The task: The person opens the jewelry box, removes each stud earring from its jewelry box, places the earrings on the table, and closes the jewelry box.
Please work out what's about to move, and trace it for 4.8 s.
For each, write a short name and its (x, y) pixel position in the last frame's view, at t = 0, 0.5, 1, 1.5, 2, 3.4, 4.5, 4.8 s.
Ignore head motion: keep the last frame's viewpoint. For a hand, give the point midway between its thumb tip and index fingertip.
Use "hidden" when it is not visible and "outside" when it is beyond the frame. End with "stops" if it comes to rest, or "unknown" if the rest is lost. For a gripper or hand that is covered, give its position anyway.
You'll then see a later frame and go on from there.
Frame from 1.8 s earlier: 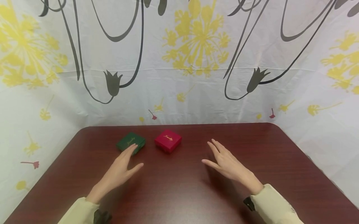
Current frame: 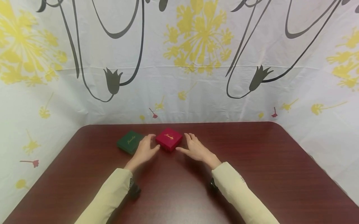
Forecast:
red jewelry box lid with gold lettering: (169, 138) (169, 138) (169, 138) (169, 136) (169, 137) (175, 146) (181, 155) (182, 158)
red jewelry box base with black insert: (169, 142) (169, 142) (169, 142) (169, 141) (170, 142) (176, 151) (181, 160) (182, 163)
left hand: (160, 141) (160, 135) (162, 133) (166, 133) (169, 136) (175, 143) (179, 156) (179, 159)
right hand: (185, 142) (180, 140) (176, 138) (173, 140) (174, 142) (183, 149) (188, 158) (189, 160)

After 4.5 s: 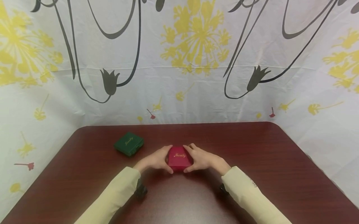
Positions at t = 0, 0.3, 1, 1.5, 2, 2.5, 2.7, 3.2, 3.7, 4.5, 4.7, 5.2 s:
red jewelry box lid with gold lettering: (179, 156) (180, 159) (184, 164) (185, 166) stops
red jewelry box base with black insert: (179, 161) (180, 164) (184, 169) (186, 172) stops
left hand: (177, 157) (177, 160) (179, 166) (181, 168) stops
right hand: (187, 159) (188, 161) (192, 167) (192, 169) (192, 170) (185, 171) (185, 171) (184, 170) (183, 170) stops

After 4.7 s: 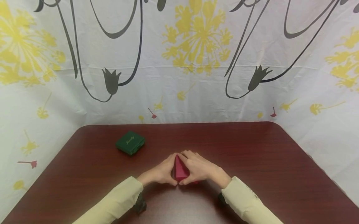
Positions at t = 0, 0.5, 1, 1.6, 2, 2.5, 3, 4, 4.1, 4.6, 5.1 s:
red jewelry box lid with gold lettering: (185, 167) (184, 166) (184, 166) (185, 166) (186, 166) (187, 166) (187, 164) (187, 164) (187, 164) (188, 164) (190, 162)
right hand: (182, 169) (182, 169) (182, 169) (183, 168) (184, 168) (192, 168) (192, 168) (193, 167) (193, 167) (193, 166) (195, 165)

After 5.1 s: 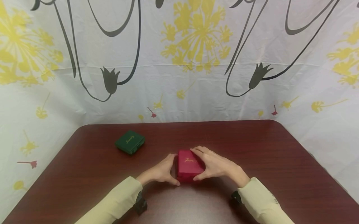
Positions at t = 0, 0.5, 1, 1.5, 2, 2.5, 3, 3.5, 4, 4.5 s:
red jewelry box lid with gold lettering: (190, 161) (200, 152) (205, 146) (207, 145) stops
right hand: (195, 164) (205, 156) (210, 149) (213, 148) (213, 148) (212, 148) (211, 146) (207, 145) (199, 153) (193, 162)

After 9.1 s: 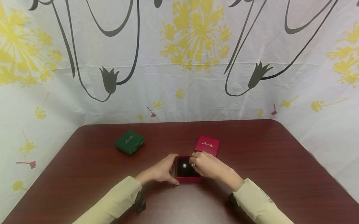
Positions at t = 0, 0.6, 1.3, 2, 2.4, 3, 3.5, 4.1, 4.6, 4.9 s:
pearl stud earring: (194, 165) (194, 165) (196, 163) (204, 159) (209, 158) (221, 157) (225, 157) (227, 157) stops
right hand: (197, 167) (197, 167) (199, 166) (206, 161) (212, 160) (224, 158) (229, 158) (232, 158) stops

